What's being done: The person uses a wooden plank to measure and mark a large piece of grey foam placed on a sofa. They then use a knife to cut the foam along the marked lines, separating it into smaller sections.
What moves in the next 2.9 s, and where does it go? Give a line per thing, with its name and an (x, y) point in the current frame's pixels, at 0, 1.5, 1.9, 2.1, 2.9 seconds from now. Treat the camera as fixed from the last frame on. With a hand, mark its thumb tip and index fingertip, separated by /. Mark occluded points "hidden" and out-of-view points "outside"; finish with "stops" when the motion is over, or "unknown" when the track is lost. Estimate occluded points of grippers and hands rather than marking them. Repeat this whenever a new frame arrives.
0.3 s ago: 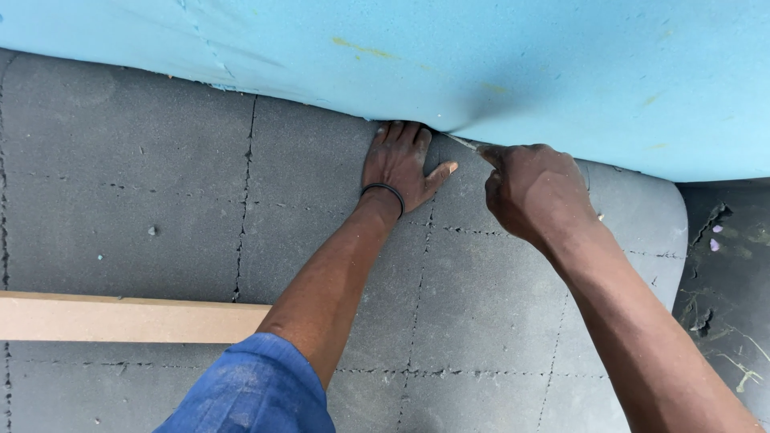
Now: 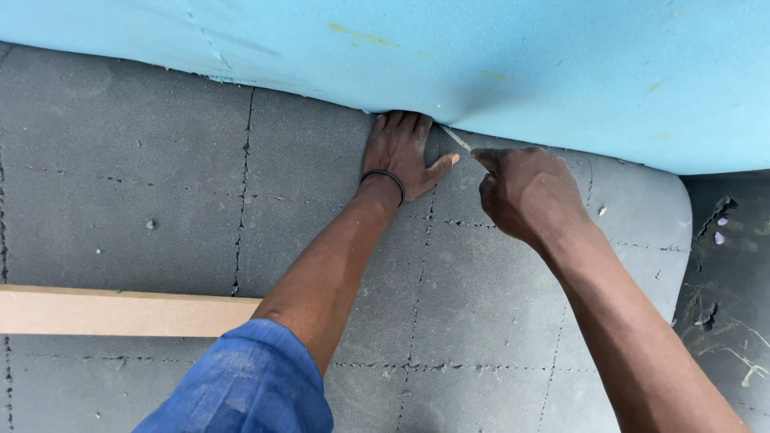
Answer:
small metal knife: (467, 147) (462, 122) (458, 125) (454, 120) (461, 127)
right hand: (482, 173)/(494, 182) (494, 132)/(496, 137) (487, 134)/(492, 139) (489, 132)/(488, 140) (502, 140)/(464, 124)

